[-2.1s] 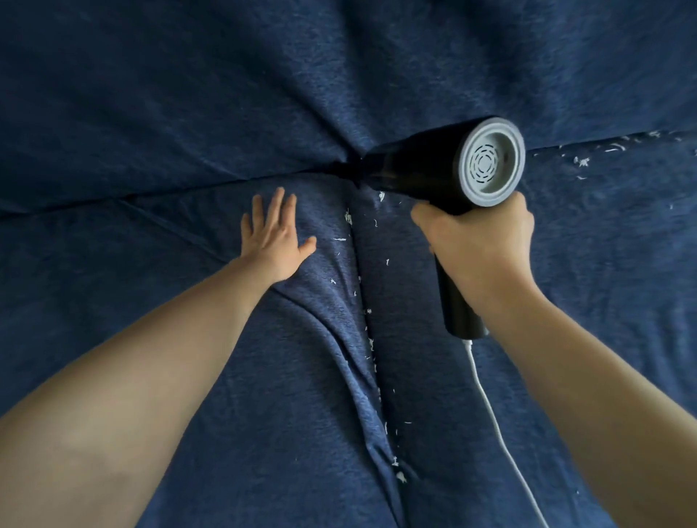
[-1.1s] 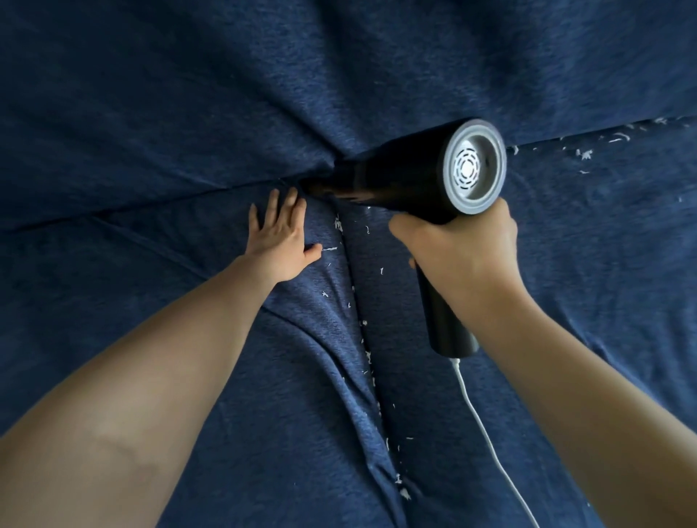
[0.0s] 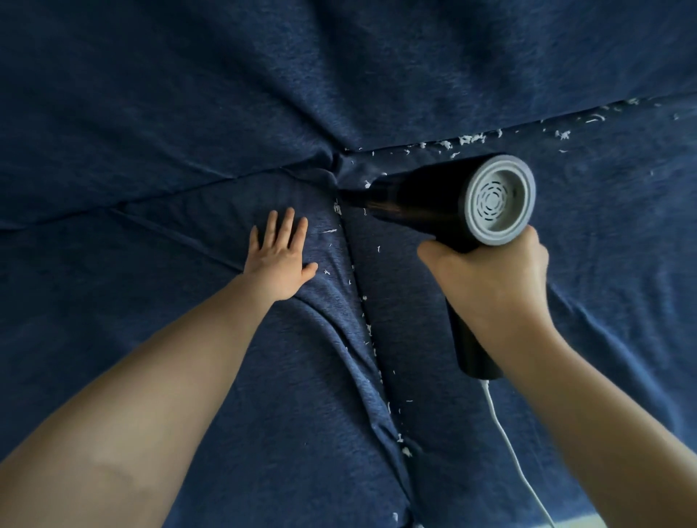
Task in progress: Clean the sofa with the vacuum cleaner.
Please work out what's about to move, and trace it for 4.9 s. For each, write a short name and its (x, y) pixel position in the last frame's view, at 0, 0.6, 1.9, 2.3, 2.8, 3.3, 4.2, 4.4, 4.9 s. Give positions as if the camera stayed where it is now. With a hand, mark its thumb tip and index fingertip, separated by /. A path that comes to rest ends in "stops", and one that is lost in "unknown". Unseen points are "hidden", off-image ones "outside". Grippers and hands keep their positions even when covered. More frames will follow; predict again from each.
black handheld vacuum cleaner: (450, 208) (416, 218) (391, 248) (420, 286) (453, 304) (481, 317) (484, 348) (479, 356) (493, 400)
left hand: (316, 261)/(301, 215) (314, 287)/(298, 242) (313, 300)/(298, 257) (309, 305)/(297, 263) (310, 306)/(298, 265) (315, 308)/(300, 266) (335, 353)/(329, 309) (335, 362)/(329, 318) (350, 368)/(328, 322)
right hand: (427, 239)/(450, 251) (400, 245)/(418, 256) (369, 263)/(390, 271) (405, 311)/(428, 321) (431, 337)/(442, 356) (458, 351)/(471, 368) (463, 379)/(483, 388) (458, 386)/(482, 395) (479, 428)/(506, 448)

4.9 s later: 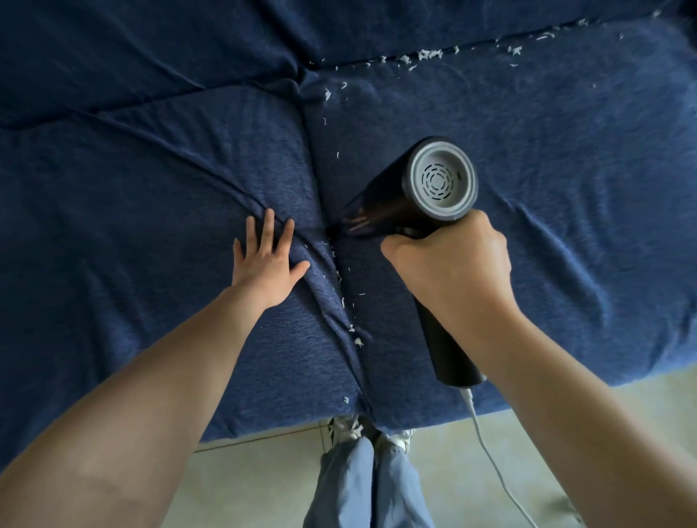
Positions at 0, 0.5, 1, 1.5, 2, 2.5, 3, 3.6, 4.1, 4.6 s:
black handheld vacuum cleaner: (402, 202) (430, 216) (450, 230) (451, 259) (436, 265) (442, 277) (464, 283) (477, 312) (475, 318) (514, 371)
left hand: (308, 260)/(288, 219) (306, 270)/(281, 219) (304, 271)/(282, 227) (319, 288)/(304, 248) (319, 298)/(317, 261) (324, 308)/(314, 267) (331, 316)/(320, 279) (331, 325)/(317, 285) (322, 339)/(308, 291) (323, 347)/(317, 295)
right hand: (392, 233)/(413, 246) (404, 260)/(418, 271) (429, 265)/(440, 278) (429, 293)/(442, 304) (421, 296)/(436, 304) (428, 314)/(444, 319) (453, 329)/(457, 324) (460, 358)/(473, 357) (454, 360)/(465, 363) (487, 419)/(501, 418)

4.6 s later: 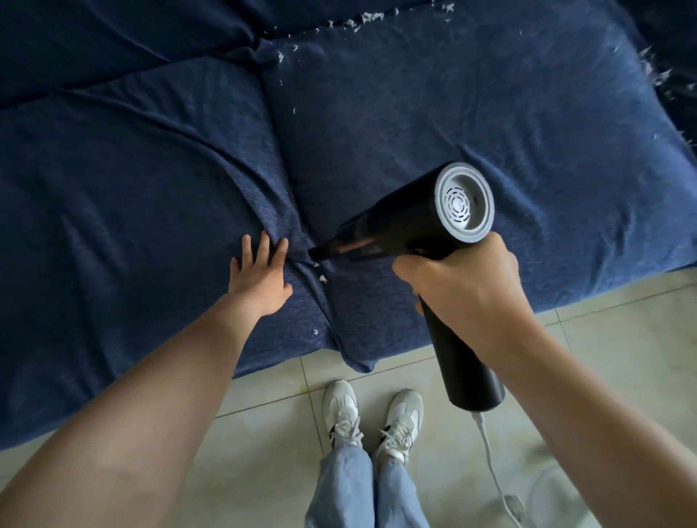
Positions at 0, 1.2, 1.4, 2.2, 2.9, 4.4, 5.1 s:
black handheld vacuum cleaner: (419, 221) (399, 282) (422, 260) (410, 53) outside outside outside
left hand: (291, 283)/(283, 237) (289, 301)/(294, 250) (288, 300)/(295, 250) (293, 172)/(277, 153) (302, 97)/(269, 76) (309, 89)/(274, 68) (329, 69)/(299, 39)
right hand: (400, 264)/(415, 268) (386, 313)/(412, 306) (412, 295)/(437, 288) (394, 90)/(408, 100) outside outside outside

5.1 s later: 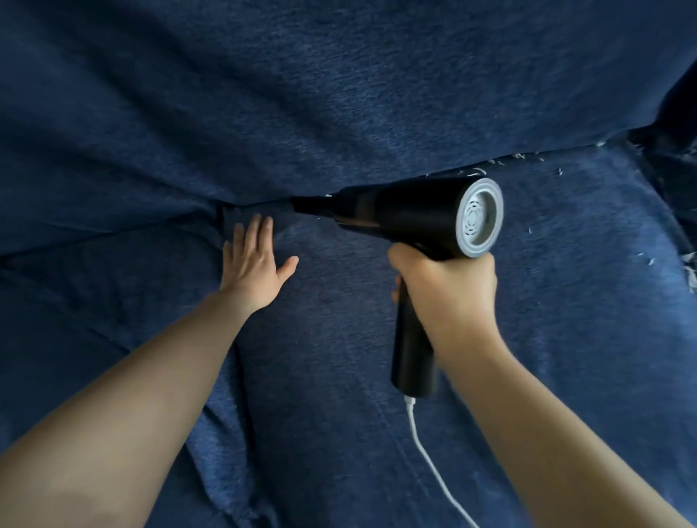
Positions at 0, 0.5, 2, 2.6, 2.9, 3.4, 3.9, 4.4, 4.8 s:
black handheld vacuum cleaner: (428, 216) (442, 233) (476, 218) (546, 226) (520, 219) (539, 218) (574, 192) (677, 186) (635, 174)
left hand: (295, 257)/(263, 218) (308, 268)/(274, 229) (308, 269)/(275, 233) (362, 261)/(337, 216) (378, 269)/(339, 219) (377, 270)/(338, 218) (406, 271)/(351, 227) (418, 254)/(374, 210) (444, 238)/(398, 197)
right hand: (393, 253)/(404, 270) (401, 268)/(405, 278) (438, 248)/(440, 262) (501, 255)/(496, 272) (478, 246)/(473, 259) (502, 249)/(491, 261) (545, 214)/(525, 225) (635, 216)/(624, 234) (595, 200)/(589, 211)

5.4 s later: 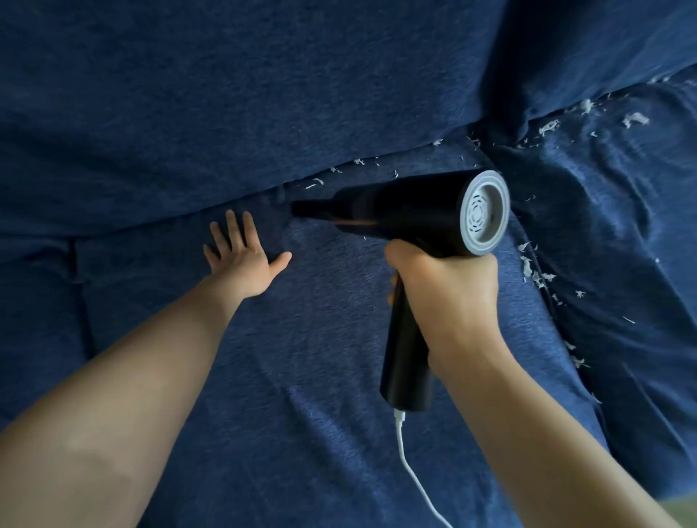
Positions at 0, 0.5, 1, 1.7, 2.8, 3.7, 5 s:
black handheld vacuum cleaner: (430, 212) (415, 170) (433, 181) (501, 166) (536, 151) (634, 155) (675, 94)
left hand: (292, 253)/(245, 215) (313, 246)/(274, 204) (315, 246)/(274, 207) (357, 241)/(313, 200) (360, 241)/(313, 202) (396, 269)/(338, 231) (445, 214)/(398, 171)
right hand: (385, 256)/(391, 274) (380, 194)/(387, 208) (397, 217)/(400, 237) (458, 197)/(457, 214) (495, 177)/(488, 195) (601, 202)/(588, 219) (638, 118)/(611, 144)

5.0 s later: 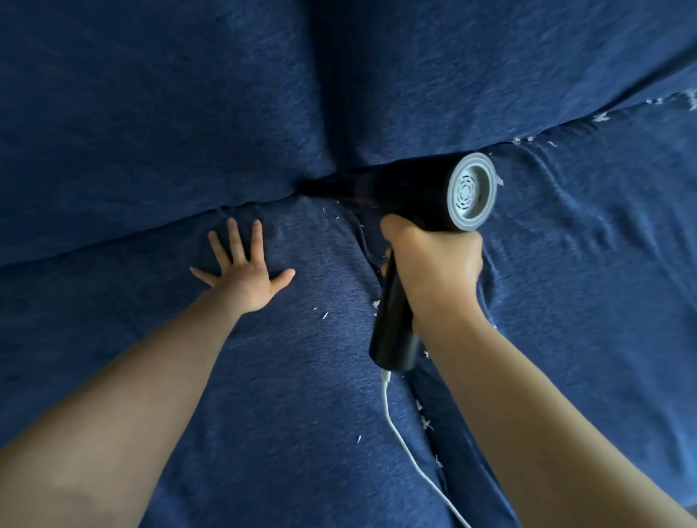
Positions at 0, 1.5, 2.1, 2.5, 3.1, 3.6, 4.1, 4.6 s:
black handheld vacuum cleaner: (424, 193) (457, 202) (481, 230) (479, 220) (481, 228) (500, 353) (549, 347) (509, 260)
left hand: (298, 269)/(255, 223) (310, 251)/(267, 200) (312, 253)/(275, 208) (315, 256)/(277, 212) (314, 263)/(284, 224) (288, 281)/(282, 242) (324, 303)/(312, 263) (343, 315)/(325, 267)
right hand: (379, 218)/(386, 231) (420, 225)/(426, 245) (443, 262)/(456, 279) (448, 249)/(463, 268) (452, 260)/(465, 277) (455, 396)/(472, 413) (510, 381)/(529, 406) (482, 286)/(491, 295)

